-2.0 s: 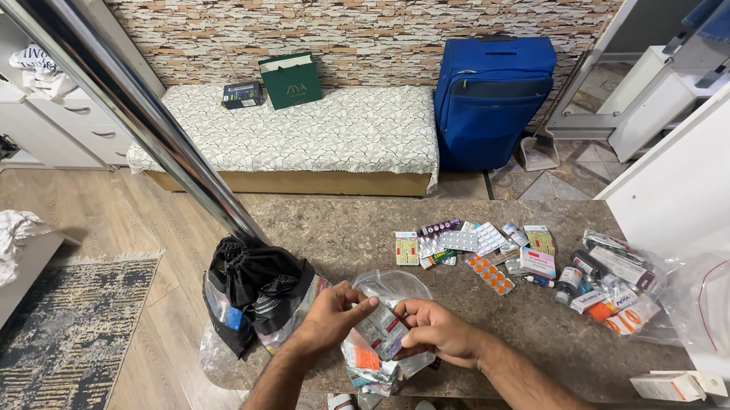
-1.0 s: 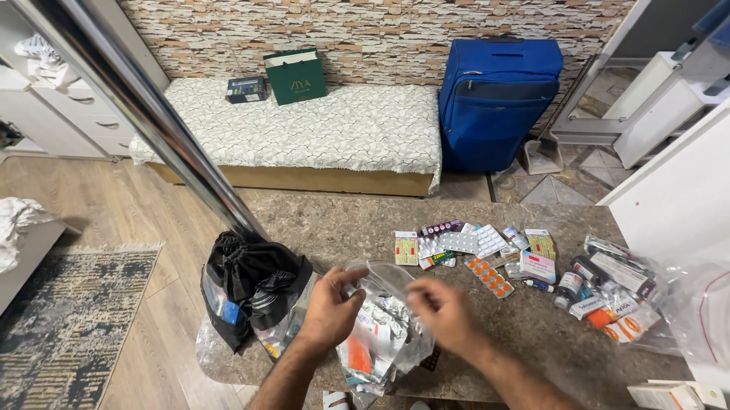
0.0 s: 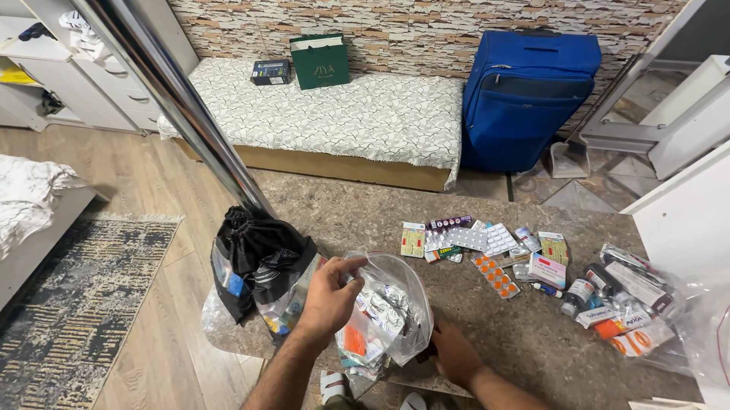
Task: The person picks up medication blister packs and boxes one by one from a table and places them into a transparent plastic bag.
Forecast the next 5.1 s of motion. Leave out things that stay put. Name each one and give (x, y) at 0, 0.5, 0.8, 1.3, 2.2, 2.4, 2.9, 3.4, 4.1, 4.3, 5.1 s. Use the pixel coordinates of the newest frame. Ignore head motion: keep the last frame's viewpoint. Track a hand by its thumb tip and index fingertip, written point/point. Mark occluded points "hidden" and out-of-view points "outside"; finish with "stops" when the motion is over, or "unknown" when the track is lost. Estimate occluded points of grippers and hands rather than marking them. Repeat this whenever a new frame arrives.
transparent plastic bag of medicines: (383, 315) (388, 315) (388, 321) (358, 327) stops
small green-backed blister pack: (428, 351) (458, 300) (453, 246) (372, 269) (367, 304) (366, 307) (361, 311) (364, 298) (362, 303) (361, 305) (363, 309)
left hand: (365, 282)/(368, 262) (370, 275)/(373, 255) (389, 275)/(387, 266) (373, 261)/(370, 257) (358, 306)/(366, 296) (355, 305)/(363, 295) (356, 305)/(357, 296) (355, 307)/(362, 302) (351, 301)/(357, 293) (353, 301)/(357, 296) (353, 305)/(358, 300)
right hand: (434, 358)/(423, 332) (460, 302)/(461, 299) (462, 250)/(454, 250) (387, 274)/(386, 261) (392, 300)/(386, 304) (392, 307)/(386, 309) (378, 316)/(379, 306) (373, 306)/(371, 298) (375, 301)/(374, 300) (375, 303)/(374, 302) (374, 308)/(373, 308)

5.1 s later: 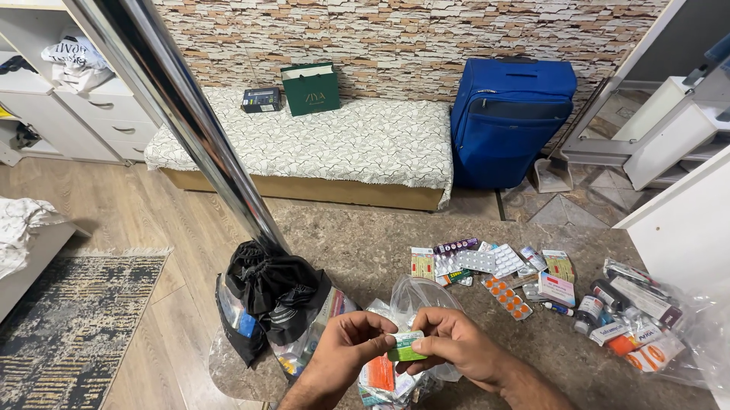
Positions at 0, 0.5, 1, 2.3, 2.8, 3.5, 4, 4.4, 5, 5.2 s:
transparent plastic bag of medicines: (405, 369) (405, 369) (419, 350) (446, 334) (464, 321) (476, 330) (485, 352) stops
small green-backed blister pack: (407, 346) (409, 345) (458, 320) hidden hidden hidden hidden hidden hidden hidden
orange lozenge blister pack with green Torex back: (508, 298) (508, 298) (508, 298) (497, 283) (493, 303) (493, 299) (458, 311) (449, 331) (467, 334) (466, 339)
left hand: (390, 340)/(393, 334) (392, 337)/(397, 332) (419, 312)/(387, 288) (415, 299)/(402, 303) (412, 292)/(402, 303) (423, 297)/(403, 295) (452, 308)/(437, 290) (435, 341)/(415, 324) (435, 369)/(417, 342) (432, 366)/(415, 345)
right hand: (414, 342)/(411, 342) (427, 332)/(417, 337) (453, 321)/(457, 320) (492, 296)/(494, 275) (498, 326)/(496, 299) (508, 300)/(501, 297) (465, 332)/(446, 319) (464, 349)/(450, 338) (478, 338)/(464, 315) (480, 343)/(466, 316)

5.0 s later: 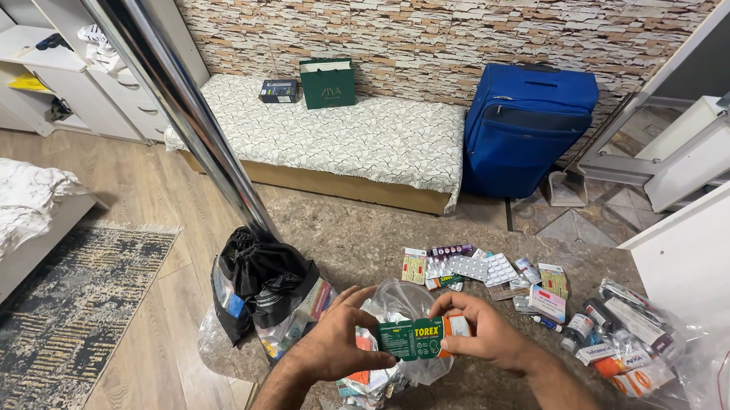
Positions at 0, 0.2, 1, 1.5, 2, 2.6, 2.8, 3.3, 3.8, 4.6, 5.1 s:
transparent plastic bag of medicines: (390, 362) (390, 362) (390, 362) (406, 341) (413, 333) (396, 347) (385, 348) (378, 358) (377, 348) (360, 340) (361, 340)
orange lozenge blister pack with green Torex back: (422, 338) (421, 342) (422, 343) (441, 321) (415, 337) (367, 369) (362, 361) (332, 363) stops
left hand: (390, 369)/(380, 340) (389, 365)/(378, 343) (380, 361)/(379, 346) (390, 301)/(376, 286) (398, 296)/(391, 294) (383, 306)/(380, 313) (372, 300)/(372, 307) (372, 301)/(371, 304) (365, 303)/(361, 311) (374, 294)/(373, 305) (345, 299)/(343, 307)
right hand: (441, 344)/(432, 319) (441, 349)/(433, 321) (420, 359)/(417, 331) (445, 324)/(433, 307) (425, 343)/(411, 330) (384, 341)/(369, 335) (370, 346)/(370, 313) (384, 348)/(380, 308) (378, 319)/(375, 330) (367, 346)/(356, 355) (364, 335)/(353, 335)

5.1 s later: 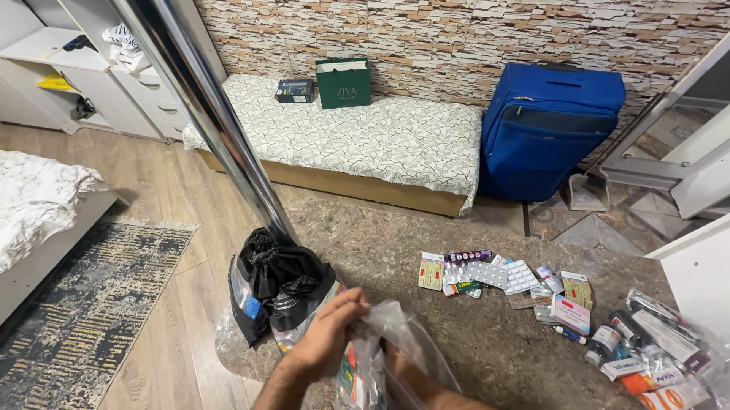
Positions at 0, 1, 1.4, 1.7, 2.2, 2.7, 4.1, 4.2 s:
transparent plastic bag of medicines: (390, 362) (397, 358) (395, 357) (393, 354) (394, 359) (398, 355) (417, 355) (418, 352)
orange lozenge blister pack with green Torex back: (347, 370) hidden hidden hidden hidden hidden (519, 377) (516, 376)
left hand: (362, 306)/(360, 314) (352, 322)/(351, 281) (346, 319)/(348, 285) (365, 342)/(339, 282) (347, 352)/(341, 328) (354, 358)/(347, 330) (393, 317)/(377, 324) (396, 314)/(381, 338)
right hand: (378, 341)/(367, 340) (374, 351)/(377, 339) (364, 341)/(377, 352) (385, 394)/(374, 356) (389, 358)/(381, 333) (377, 384)/(375, 377) (523, 374)/(521, 354) (522, 380)/(523, 364)

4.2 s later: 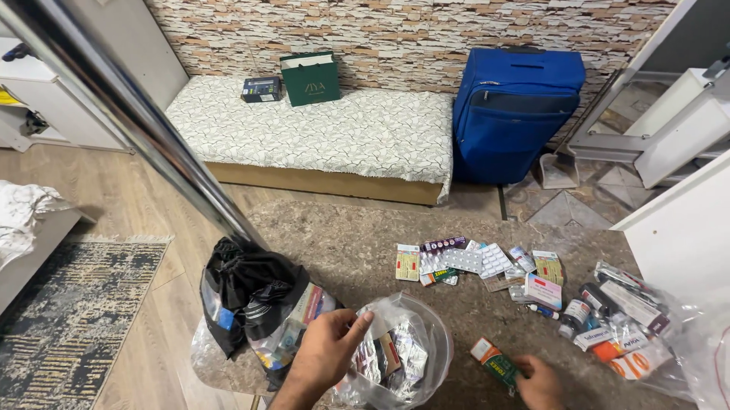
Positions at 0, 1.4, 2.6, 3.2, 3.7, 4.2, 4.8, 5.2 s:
transparent plastic bag of medicines: (395, 353) (403, 338) (405, 332) (405, 337) (405, 339) (406, 343) (408, 345) (412, 345)
white and pink medicine box: (543, 292) (543, 292) (509, 290) (501, 288) stops
small blue tube with white cap: (544, 311) (544, 311) hidden hidden (520, 324) (527, 334) stops
silver blister pack of large tablets: (519, 294) hidden (500, 317) stops
left hand: (370, 316)/(358, 342) (367, 300)/(364, 324) (370, 294)/(370, 319) (371, 299)/(372, 320) (373, 302)/(375, 322) (375, 305)/(377, 328) (373, 313)/(373, 337) (376, 312)/(376, 337)
right hand: (508, 369)/(509, 352) (487, 302)/(497, 278) (510, 320)/(524, 290) (496, 319)/(507, 288) (521, 333)/(519, 312) (542, 326)/(551, 299) (547, 327)/(558, 307) (518, 338)/(523, 320)

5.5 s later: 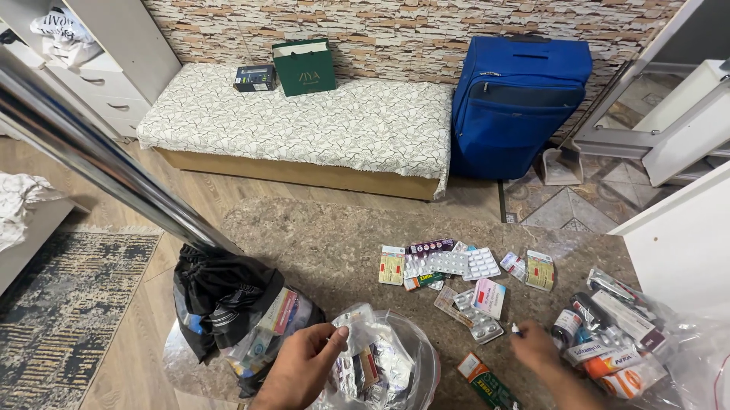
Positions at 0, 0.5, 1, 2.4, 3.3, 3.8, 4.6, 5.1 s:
transparent plastic bag of medicines: (379, 362) (382, 367) (375, 389) (367, 380) (380, 361) (383, 355) (382, 356) (382, 373)
white and pink medicine box: (488, 297) (488, 297) (488, 297) (488, 297) (488, 297) (488, 297) (488, 297) (467, 315)
small blue tube with white cap: (517, 331) (445, 336) (384, 338) hidden hidden hidden hidden hidden
left hand: (344, 330)/(342, 350) (373, 349)/(351, 308) (374, 348)/(373, 340) (328, 340)/(317, 346) (340, 329)/(328, 326) (347, 324)/(335, 325) (351, 321)/(332, 326) (365, 305)/(335, 300)
right hand: (508, 333)/(513, 325) (459, 337)/(450, 326) (405, 343)/(401, 328) (485, 313)/(491, 296) (521, 295)/(544, 267) (519, 303)/(543, 279) (489, 295)/(488, 283) (473, 310)/(477, 295)

